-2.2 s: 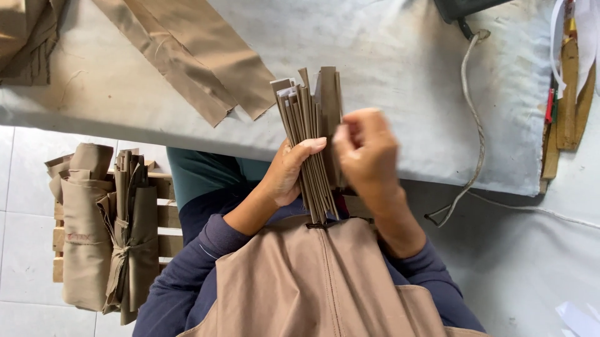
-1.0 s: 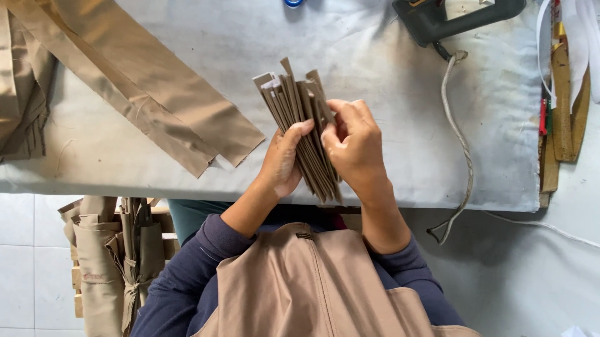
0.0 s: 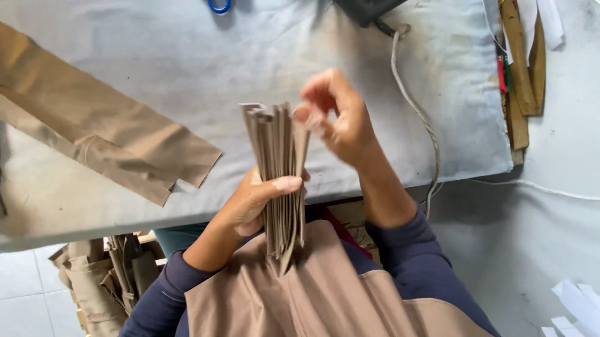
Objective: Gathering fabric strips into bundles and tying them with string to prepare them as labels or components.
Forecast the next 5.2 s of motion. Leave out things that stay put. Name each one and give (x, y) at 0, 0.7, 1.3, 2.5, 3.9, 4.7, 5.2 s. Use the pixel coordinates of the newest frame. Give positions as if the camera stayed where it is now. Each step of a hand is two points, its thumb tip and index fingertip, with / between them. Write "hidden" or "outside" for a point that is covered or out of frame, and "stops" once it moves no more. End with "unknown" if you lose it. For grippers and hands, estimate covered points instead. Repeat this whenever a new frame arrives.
bundle of folded tan fabric strips: (279, 183) (276, 164) (276, 144) (273, 133) (185, 132) (175, 166) (182, 186)
small white fabric piece: hidden hidden hidden (559, 28) (202, 91) (194, 129) (206, 150)
blue-handled scissors: (219, 6) (219, 6) (219, 6) (219, 6) (219, 6) (261, 70) (315, 110)
left hand: (299, 183)/(297, 167) (292, 170)/(291, 150) (292, 148)/(293, 113) (273, 129)/(289, 107) (210, 115)/(199, 103) (195, 149)/(187, 137) (206, 171)/(197, 154)
right hand: (305, 114)/(300, 92) (293, 125)/(302, 128) (355, 106)/(358, 76) (554, 44)/(554, 42) (220, 74)/(223, 89) (278, 96)/(282, 84) (336, 133)/(344, 120)

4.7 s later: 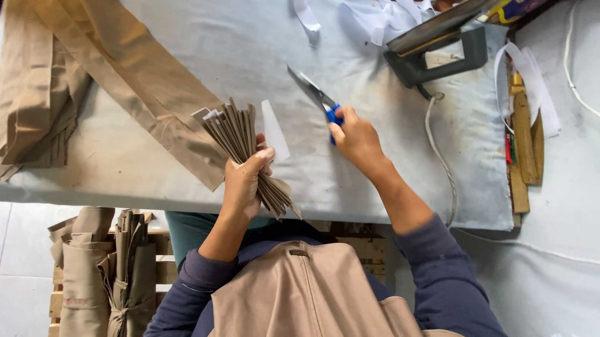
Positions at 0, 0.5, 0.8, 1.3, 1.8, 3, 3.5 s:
bundle of folded tan fabric strips: (247, 159) (251, 177) (251, 177) (235, 185) (225, 164) (225, 172) (228, 174)
small white fabric piece: (274, 133) (280, 152) (279, 157) (263, 162) (255, 152) (249, 159) (249, 161)
blue-handled scissors: (325, 103) (361, 142) (381, 143) (411, 137) (407, 118) stops
left hand: (272, 149)/(263, 138) (279, 168)/(268, 154) (278, 176)/(268, 161) (262, 185)/(253, 171) (245, 168)/(247, 150) (240, 172)/(238, 172) (240, 173)/(238, 172)
right hand: (333, 126)/(338, 117) (373, 168)/(383, 158) (389, 168)/(397, 163) (377, 167)/(399, 147) (379, 179)/(381, 168) (371, 206)/(376, 196) (335, 231)/(331, 228)

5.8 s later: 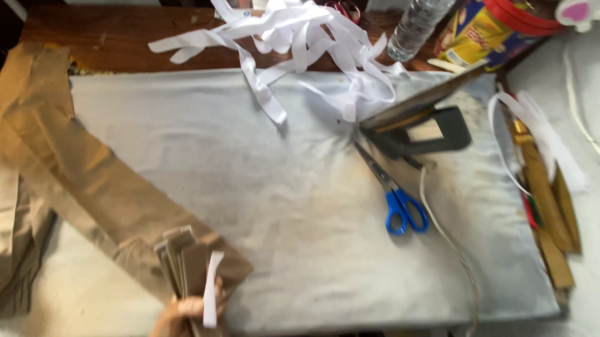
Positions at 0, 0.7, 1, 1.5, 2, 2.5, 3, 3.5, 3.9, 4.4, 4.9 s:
bundle of folded tan fabric strips: (187, 286) outside outside outside outside (265, 264) (251, 256) (244, 251) (245, 247) outside outside
small white fabric piece: (212, 288) outside outside hidden hidden hidden hidden hidden hidden hidden hidden
long beige fabric string: hidden hidden outside outside outside outside (306, 321) (307, 311) (308, 304) outside outside
small curled beige fabric scrap: hidden hidden hidden hidden hidden (315, 311) (305, 290) (296, 273) stops
left hand: (201, 307)/(220, 281) outside outside outside outside (290, 272)/(287, 252) (268, 257)/(271, 259) (261, 253)/(262, 247) (262, 247)/(262, 248) outside outside
right hand: (338, 328)/(341, 324) (377, 317)/(371, 306) outside/(397, 333) outside outside (347, 294)/(334, 278) (344, 253)/(341, 251) (383, 327)/(378, 326) outside outside outside

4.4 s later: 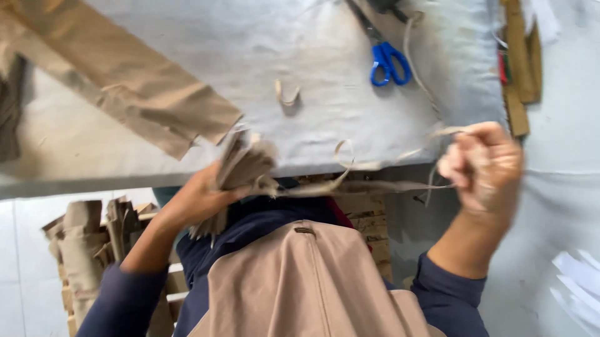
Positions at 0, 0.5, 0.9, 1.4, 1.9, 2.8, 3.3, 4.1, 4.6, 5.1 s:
bundle of folded tan fabric strips: (232, 183) (304, 135) (62, 152) (73, 135) (96, 116) (398, 175) (404, 146) (169, 87) (247, 140) (265, 69)
long beige fabric string: (361, 187) (343, 187) (241, 115) (280, 107) (494, 144) (508, 172) (431, 198) (253, 99) (306, 174) (309, 110)
left hand: (249, 190)/(255, 159) (330, 148)/(330, 146) (21, 89)/(17, 118) (21, 66)/(20, 80) (64, 109)/(92, 107) (390, 197)/(373, 211) (390, 128)/(405, 135) (186, 69)/(195, 67) (271, 145)/(271, 148) (298, 68)/(268, 44)
right hand: (461, 138)/(464, 139) (339, 136)/(341, 132) (381, 144)/(369, 157) (468, 139)/(476, 160) (524, 150)/(509, 159) (534, 178)/(517, 183) (437, 165)/(424, 166) (286, 103)/(279, 96) (355, 172)/(343, 172) (333, 141)/(351, 149)

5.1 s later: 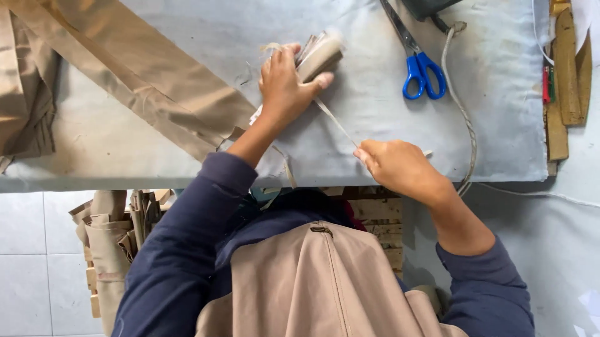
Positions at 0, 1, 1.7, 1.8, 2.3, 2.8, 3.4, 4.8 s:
bundle of folded tan fabric strips: (295, 80) (278, 100) (291, 91) stops
long beige fabric string: (336, 122) (278, 60) (294, 65) (291, 68) (287, 66) (291, 70) (295, 73) (296, 65)
left hand: (328, 77)/(299, 50) (302, 76)/(305, 74) (283, 52)/(291, 53) (278, 49)/(285, 49) (278, 57)/(284, 54) (281, 66)/(288, 63) (279, 63)/(285, 61) (295, 52)/(299, 49)
right hand: (358, 155)/(377, 165) (278, 56)/(287, 65) (304, 43)/(310, 54) (297, 59)/(303, 65) (297, 84)/(298, 75) (300, 75)/(299, 71) (307, 73)/(310, 77) (299, 82)/(306, 75)

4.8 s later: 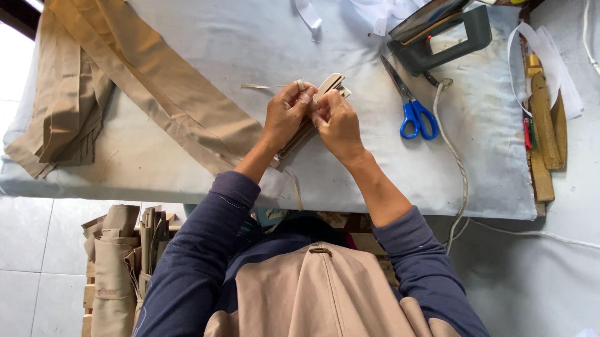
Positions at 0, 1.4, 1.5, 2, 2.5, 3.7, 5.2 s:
bundle of folded tan fabric strips: (309, 120) (309, 120) (309, 120) (315, 116) (321, 128) (306, 153) (303, 154)
long beige fabric string: (312, 101) (317, 119) (317, 120) (321, 107) (322, 119) (303, 142) (298, 135)
left hand: (312, 91)/(316, 89) (295, 95)/(297, 103) (292, 95)/(293, 101) (284, 85)/(288, 89) (280, 106)/(295, 113) (280, 120)/(294, 124) (307, 149)/(306, 146)
right hand: (313, 116)/(320, 109) (335, 134)/(333, 138) (335, 137)/(335, 140) (349, 121)/(347, 123) (351, 118)/(353, 121) (311, 144)/(313, 136) (313, 145)/(303, 148)

